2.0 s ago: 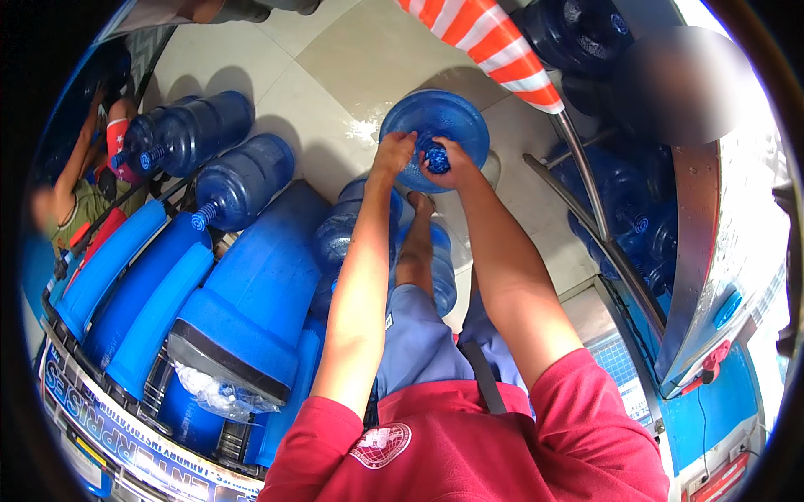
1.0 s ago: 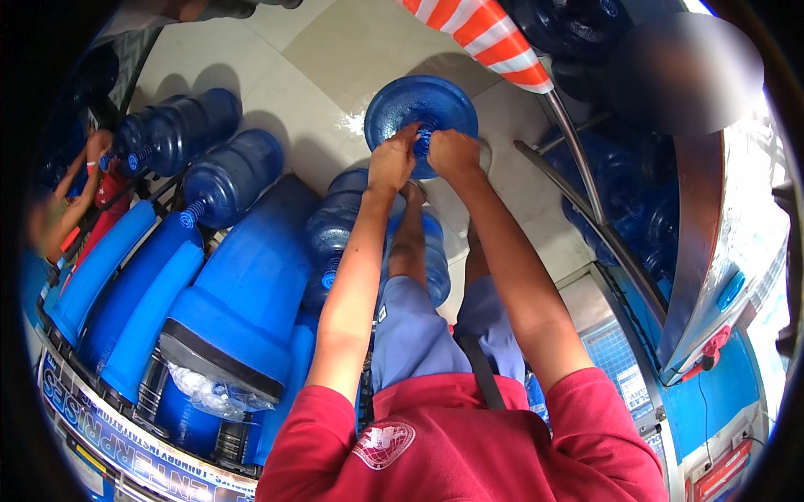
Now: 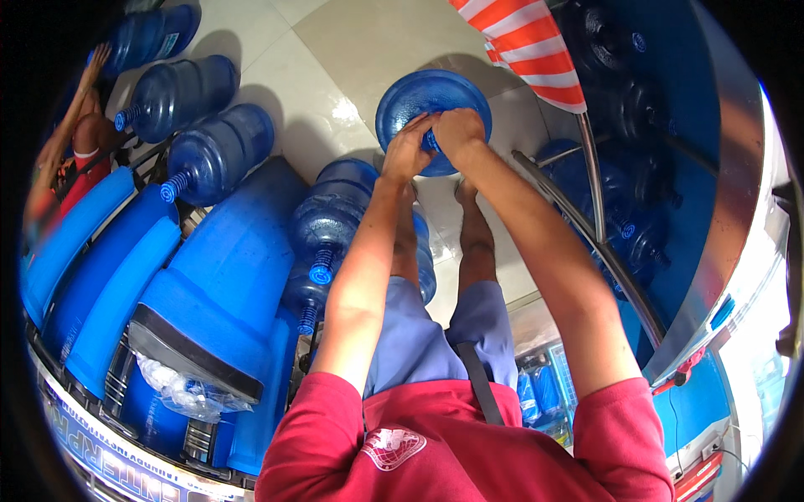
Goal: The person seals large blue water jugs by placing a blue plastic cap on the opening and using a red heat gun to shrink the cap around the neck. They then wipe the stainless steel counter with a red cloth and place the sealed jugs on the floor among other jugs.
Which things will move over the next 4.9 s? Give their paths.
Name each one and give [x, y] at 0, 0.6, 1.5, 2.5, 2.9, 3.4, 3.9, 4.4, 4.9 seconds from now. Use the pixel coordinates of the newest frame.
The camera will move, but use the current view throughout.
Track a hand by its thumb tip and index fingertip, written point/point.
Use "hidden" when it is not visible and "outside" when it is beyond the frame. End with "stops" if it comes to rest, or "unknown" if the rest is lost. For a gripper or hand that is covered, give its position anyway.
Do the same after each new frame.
large blue water jug: [433, 110] [426, 117] [422, 118] [440, 120] [440, 125] [416, 139] [434, 116] stops
crumpled blue plastic neck seal: [431, 139] [453, 138] [460, 140] [681, 286] [720, 332] [734, 318] [734, 318] hidden hidden
round blue jug cap: [722, 312] [722, 312] [722, 312] [722, 312] [722, 312] [722, 312] [631, 391] [436, 134] [441, 136]
left hand: [435, 151]/[440, 116] [438, 146]/[444, 109] [430, 171]/[395, 118] [442, 133]/[423, 122] [431, 122]/[406, 116] [434, 119]/[404, 107] [386, 131]/[389, 138] [430, 136]/[428, 123] [441, 145]/[432, 126]
right hand: [447, 140]/[451, 136] [451, 113]/[469, 142] [431, 126]/[443, 141] [613, 386]/[614, 386] [719, 327]/[725, 325] [718, 343]/[736, 327] [631, 356]/[644, 334] [443, 128]/[444, 119] [451, 131]/[446, 122]

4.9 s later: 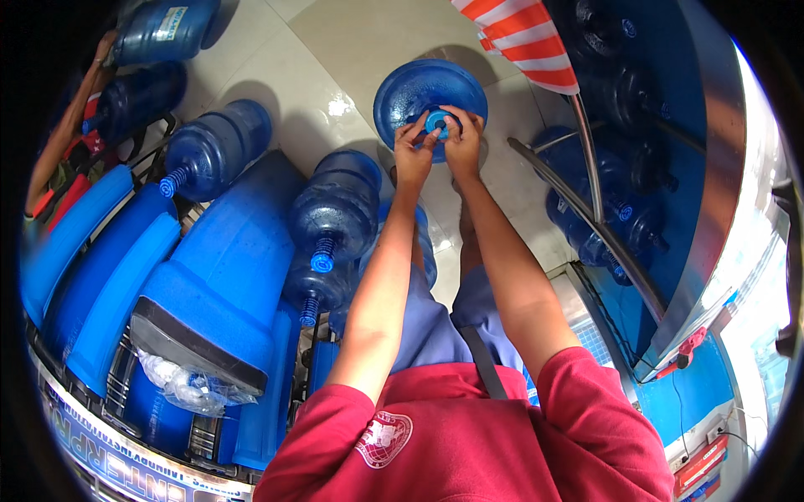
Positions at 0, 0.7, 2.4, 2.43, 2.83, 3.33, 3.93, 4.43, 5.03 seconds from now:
round blue jug cap: [438, 123] [441, 125] [441, 121] [441, 122] [441, 122] [442, 121] [434, 119] [438, 127] [460, 141]
left hand: [438, 132]/[429, 114] [437, 130]/[429, 117] [438, 121]/[432, 114] [438, 120]/[432, 113] [438, 120]/[433, 113] [440, 127]/[434, 116] [434, 124]/[431, 119] [396, 172]/[399, 176] [428, 159]/[439, 161]
right hand: [447, 117]/[443, 109] [449, 124]/[445, 108] [452, 108]/[443, 107] [450, 108]/[442, 107] [453, 112]/[440, 110] [455, 114]/[441, 111] [447, 115]/[437, 113] [408, 109]/[431, 122] [440, 148]/[450, 151]

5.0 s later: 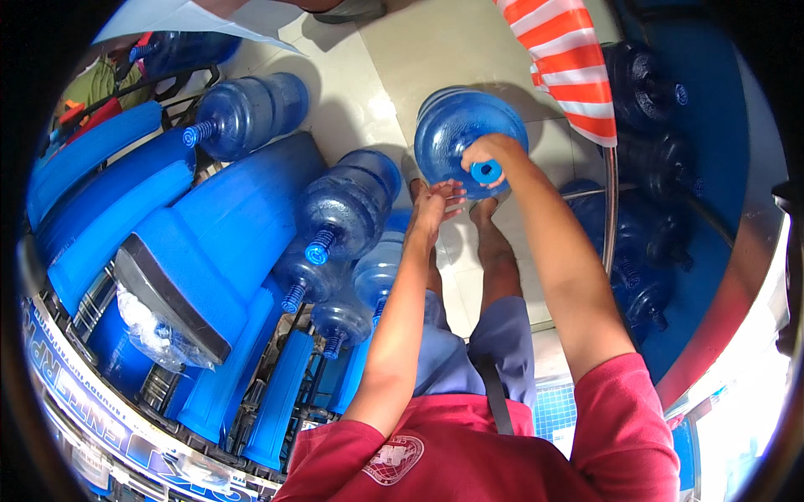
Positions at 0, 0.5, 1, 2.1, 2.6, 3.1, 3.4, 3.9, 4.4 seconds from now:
large blue water jug: [470, 138] [472, 161] [467, 169] [468, 256] [455, 370] [510, 433] [571, 476] [619, 476] [633, 478]
round blue jug cap: [486, 169] [484, 207] [480, 244] [449, 362] [381, 472] outside outside outside outside
left hand: [450, 179]/[460, 184] [488, 192]/[496, 203] [485, 212]/[487, 217] [448, 326]/[468, 337] [391, 437]/[403, 445] [443, 490]/[432, 489] outside outside outside
right hand: [464, 171]/[473, 177] [474, 222]/[497, 203] [494, 192]/[506, 208] [488, 157]/[502, 165] [539, 286]/[530, 282] [591, 391]/[573, 378] [641, 431]/[627, 409] [672, 414]/[660, 392] [679, 408]/[671, 387]

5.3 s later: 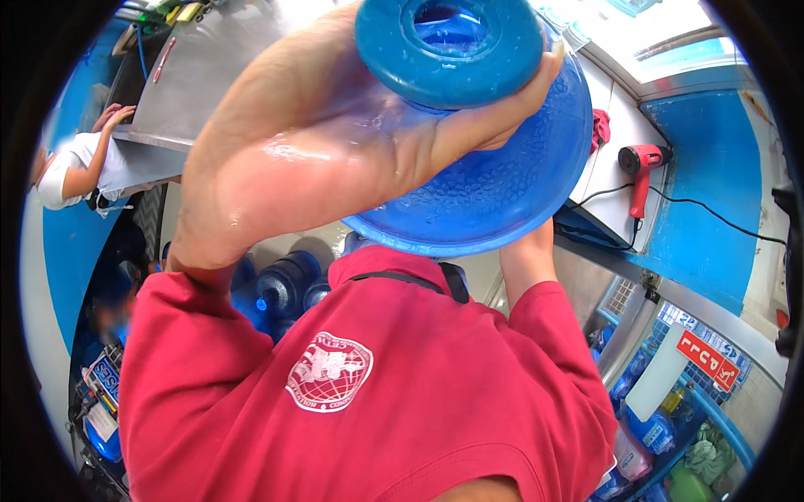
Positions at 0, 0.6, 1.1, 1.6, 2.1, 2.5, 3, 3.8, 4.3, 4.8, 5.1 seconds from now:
large blue water jug: [484, 169] [551, 202] [479, 90] [451, 65] [431, 21] [445, 13] [446, 5] [439, 13] stops
right hand: [501, 66]/[493, 71] [510, 11]/[506, 18] [636, 50]/[606, 29] [557, 104]/[537, 79] [512, 72]/[537, 60] [606, 71]/[629, 64] unknown

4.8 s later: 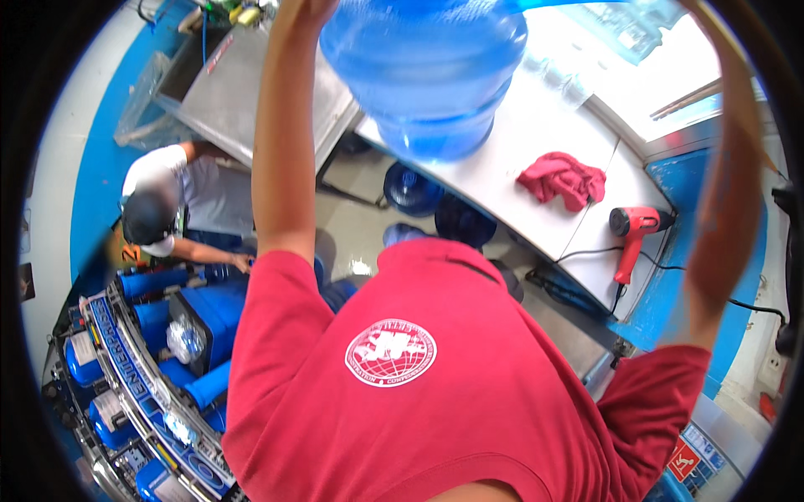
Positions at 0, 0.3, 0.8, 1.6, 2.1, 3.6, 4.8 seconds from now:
blue printed shrink sleeve: [565, 4] outside outside outside outside outside outside

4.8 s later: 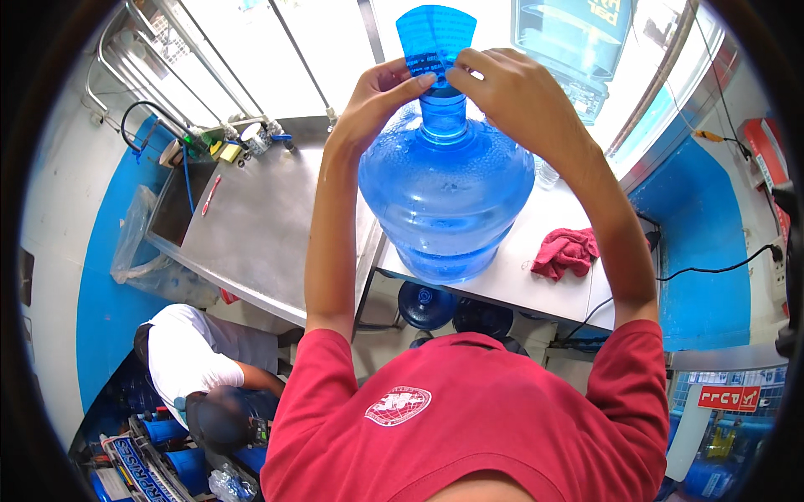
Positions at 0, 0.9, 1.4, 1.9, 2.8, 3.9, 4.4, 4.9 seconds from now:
large blue water jug: [446, 191] [466, 178] [461, 189] [459, 191] [455, 190] [452, 188] [452, 191] [459, 195]
blue printed shrink sleeve: [436, 48] [424, 62] [398, 94] [401, 94] [424, 87] [421, 89] [417, 87] [427, 93]
red heat gun: [652, 241] [635, 254] [630, 252] [652, 256] [681, 98] [673, 60] [672, 70] [655, 125]
left hand: [430, 81]/[432, 67] [443, 96]/[437, 51] [437, 106]/[410, 92] [441, 103]/[420, 102] [464, 104]/[431, 72] [456, 111]/[446, 96] [451, 107]/[435, 94] [418, 76]/[432, 74]
right hand: [470, 86]/[457, 77] [639, 239]/[655, 224] [620, 268]/[635, 264] [643, 273]/[653, 264] [677, 130]/[670, 121] [648, 85]/[636, 67] [640, 91]/[631, 72] [618, 136]/[611, 116]

